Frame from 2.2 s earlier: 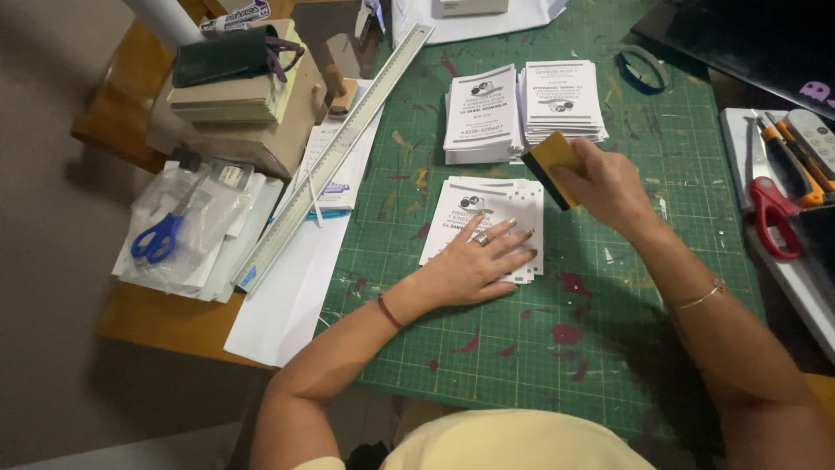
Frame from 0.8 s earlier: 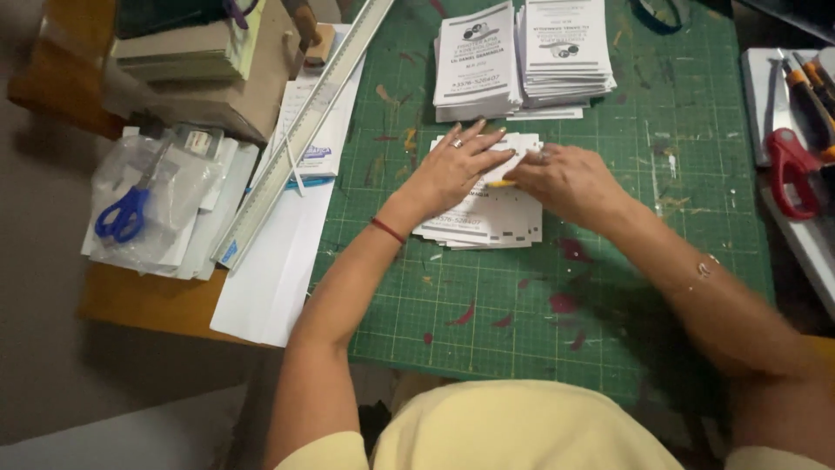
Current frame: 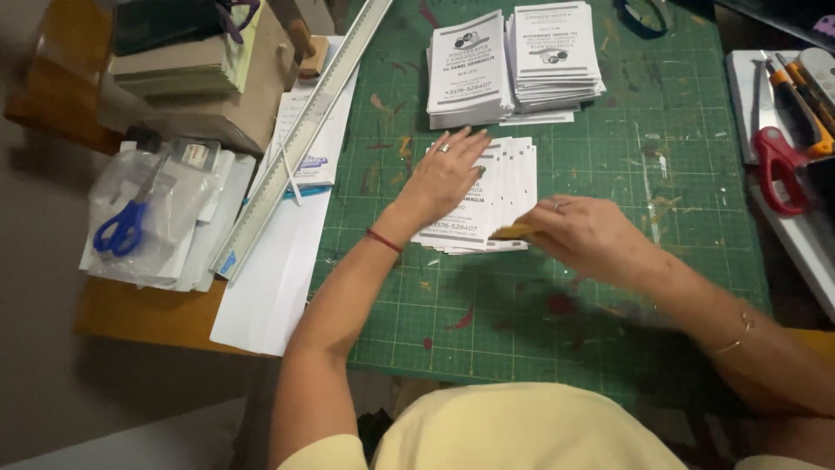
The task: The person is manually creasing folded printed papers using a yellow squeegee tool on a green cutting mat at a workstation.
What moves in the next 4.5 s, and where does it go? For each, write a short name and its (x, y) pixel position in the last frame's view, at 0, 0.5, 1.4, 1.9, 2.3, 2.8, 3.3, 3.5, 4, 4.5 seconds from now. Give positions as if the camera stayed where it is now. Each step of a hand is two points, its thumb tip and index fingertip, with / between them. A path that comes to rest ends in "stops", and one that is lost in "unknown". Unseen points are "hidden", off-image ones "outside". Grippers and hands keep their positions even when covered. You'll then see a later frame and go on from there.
yellow squeegee with black edge: (515, 232) (518, 160) (520, 123) (528, 131) (572, 123) (572, 136) (511, 160) (494, 159) (496, 176) (498, 203)
left hand: (483, 171)/(494, 144) (484, 173)/(486, 142) (485, 173)/(487, 142) (486, 173)/(487, 142) (493, 172)/(499, 142) (517, 215)/(529, 201) (475, 175)/(495, 158) (463, 176)/(482, 168) (470, 171)/(484, 163) (475, 172)/(499, 154)
right hand: (531, 234)/(531, 233) (517, 171)/(536, 153) (521, 136)/(531, 124) (533, 138)/(539, 134) (571, 142)/(581, 115) (549, 154)/(581, 107) (496, 156)/(525, 133) (473, 155)/(504, 135) (479, 170)/(506, 160) (478, 201)/(505, 188)

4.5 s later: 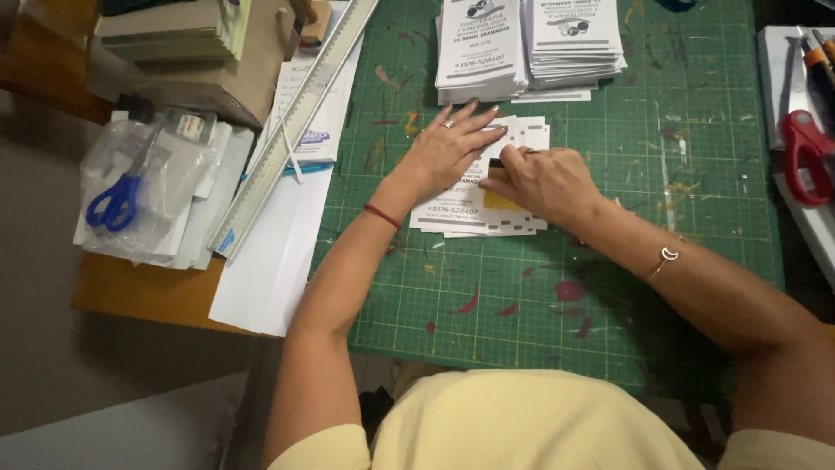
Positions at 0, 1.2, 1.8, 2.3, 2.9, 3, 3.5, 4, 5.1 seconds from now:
yellow squeegee with black edge: (506, 187) (531, 191) (536, 157) (512, 165) (502, 102) (500, 105) (464, 190) (521, 103) (602, 154)
left hand: (482, 152)/(508, 134) (484, 149)/(497, 111) (543, 275)/(557, 232) (534, 277)/(556, 236) (530, 275)/(557, 233) (530, 273)/(556, 232) (535, 279)/(541, 248) (532, 271)/(558, 232) (532, 274)/(558, 232)
right hand: (485, 184)/(514, 171) (513, 186)/(529, 153) (512, 179)/(538, 137) (489, 180)/(514, 141) (485, 111)/(515, 89) (484, 111)/(511, 90) (458, 200)/(470, 171) (508, 112)/(537, 99) unknown

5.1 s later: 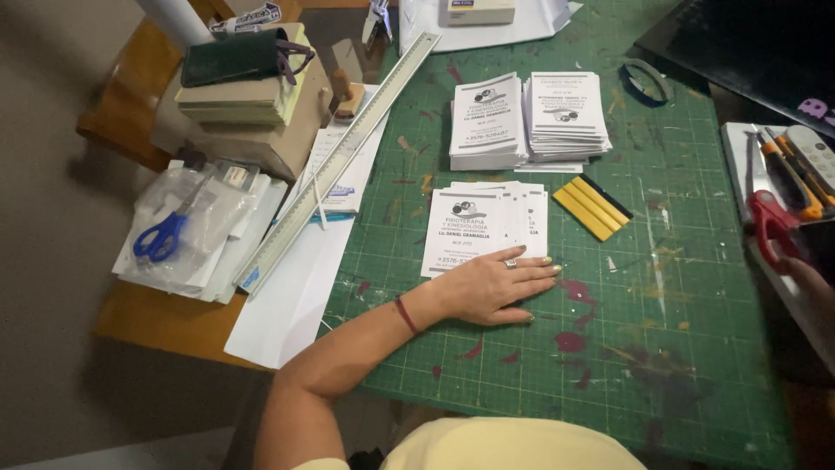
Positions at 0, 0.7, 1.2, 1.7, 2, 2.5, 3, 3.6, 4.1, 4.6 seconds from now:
small stack of printed flyers: (485, 231) (482, 236) (486, 248) (486, 248) (486, 248) (486, 248) (486, 248) (486, 248) (489, 231) (488, 229)
smartphone: hidden hidden (599, 221) (450, 213) (436, 208) (431, 208) (433, 208) (583, 206) hidden hidden
left hand: (533, 320)/(556, 282) (530, 321)/(552, 280) (534, 272)/(536, 211) (424, 187)/(462, 195) (412, 179)/(442, 183) (406, 179)/(435, 178) (411, 184)/(446, 179) (483, 236)/(495, 192) (458, 219)/(459, 192) (449, 229)/(440, 194)

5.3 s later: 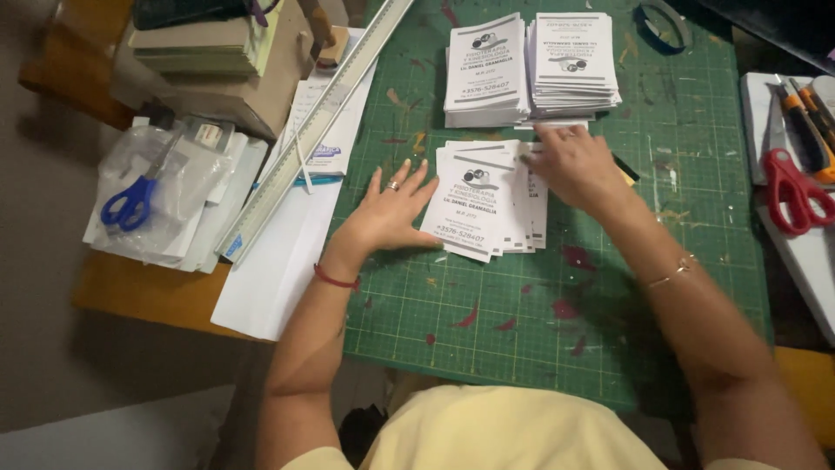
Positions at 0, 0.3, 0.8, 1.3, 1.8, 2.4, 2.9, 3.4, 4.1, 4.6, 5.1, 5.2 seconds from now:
small stack of printed flyers: (485, 198) (486, 201) (489, 204) (493, 206) (489, 202) (467, 165) (479, 161) (478, 164) (479, 175) (499, 198) (507, 215) (510, 211)
left hand: (441, 247)/(437, 182) (453, 251)/(442, 181) (455, 251)/(445, 182) (454, 251)/(445, 183) (455, 251)/(441, 172) (449, 177)/(445, 151) (467, 188)/(460, 155) (473, 191)/(474, 161) (474, 190)/(472, 167) (473, 204)/(486, 178) (497, 205)/(514, 197) (495, 200)/(515, 193)
right hand: (525, 158)/(533, 129) (494, 152)/(514, 142) (491, 135)/(516, 157) (494, 140)/(512, 148) (491, 153)/(492, 137) (485, 129)/(495, 90) (495, 186)/(522, 121) (484, 195)/(516, 135) (506, 171)/(528, 107) (521, 194)/(506, 167) (545, 182)/(529, 187) (540, 187)/(530, 188)

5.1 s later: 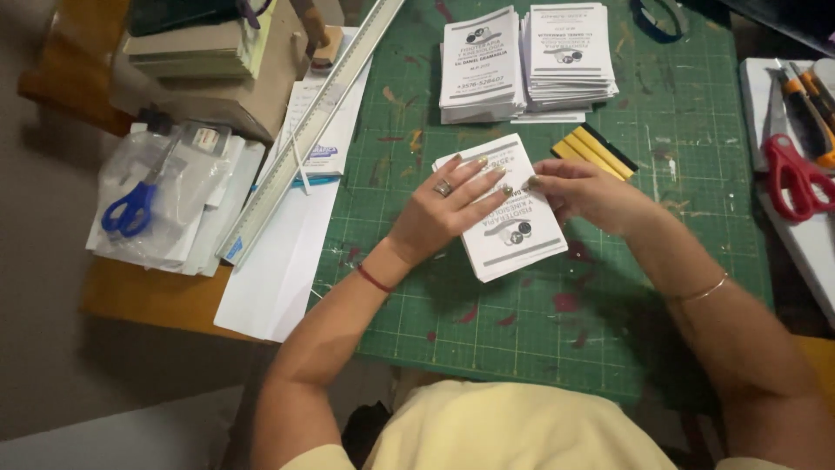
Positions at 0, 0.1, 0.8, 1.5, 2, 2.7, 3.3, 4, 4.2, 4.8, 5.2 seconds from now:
yellow squeegee with black edge: (595, 154) (595, 154) (595, 154) (598, 147) (608, 146) (617, 143) (607, 138) (540, 161) (534, 165) (554, 224) (565, 244)
small stack of printed flyers: (500, 208) (502, 204) (515, 190) (514, 201) (508, 196) (509, 196) (509, 195) (509, 198) stops
left hand: (491, 198)/(508, 190) (490, 193)/(509, 186) (486, 207)/(486, 170) (539, 178)/(554, 162) (532, 177)/(540, 174) (518, 186)/(536, 179) (515, 151)/(533, 138) (510, 168)/(532, 151) stops
right hand: (540, 174)/(524, 179) (535, 179)/(525, 181) (557, 182)/(551, 166) (581, 165)/(592, 142) (584, 165)/(592, 146) (585, 171)/(594, 146) (594, 164)/(607, 156) (543, 169)/(537, 166) (544, 170)/(535, 170) (571, 226)/(555, 227) (581, 251)/(557, 238)

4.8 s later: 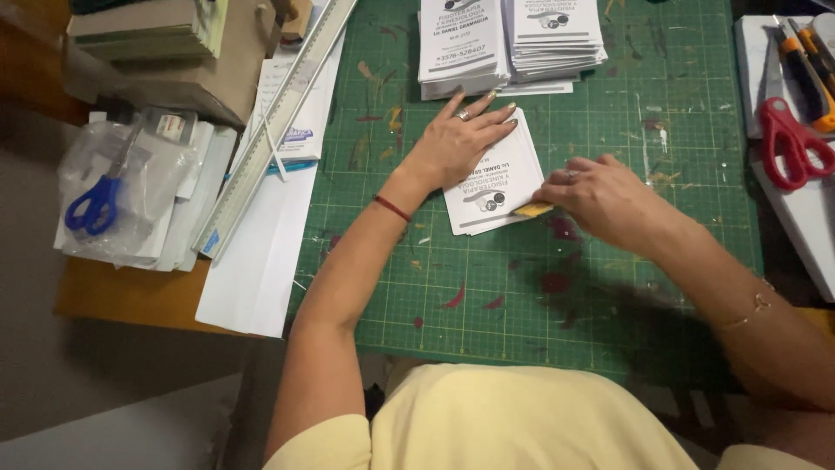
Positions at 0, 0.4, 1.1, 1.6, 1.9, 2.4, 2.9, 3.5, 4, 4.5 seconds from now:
yellow squeegee with black edge: (535, 208) (544, 231) (540, 173) (519, 154) (512, 127) (505, 116) (530, 175) (508, 113) (523, 129) (513, 153)
left hand: (494, 143)/(516, 126) (494, 145)/(516, 128) (549, 253)/(578, 203) (556, 251)/(576, 215) (552, 250)/(569, 213) (549, 249)/(564, 212) (543, 255)/(572, 207) (543, 247)/(573, 207) (543, 258)/(568, 207) (552, 254)/(567, 217)
right hand: (559, 204)/(543, 206) (570, 229)/(545, 217) (562, 181)/(548, 166) (532, 163)/(527, 153) (525, 131)/(526, 128) (517, 118)/(519, 117) (552, 171)/(546, 169) (525, 118)/(524, 116) (551, 130)/(544, 126) (533, 156)/(532, 152)

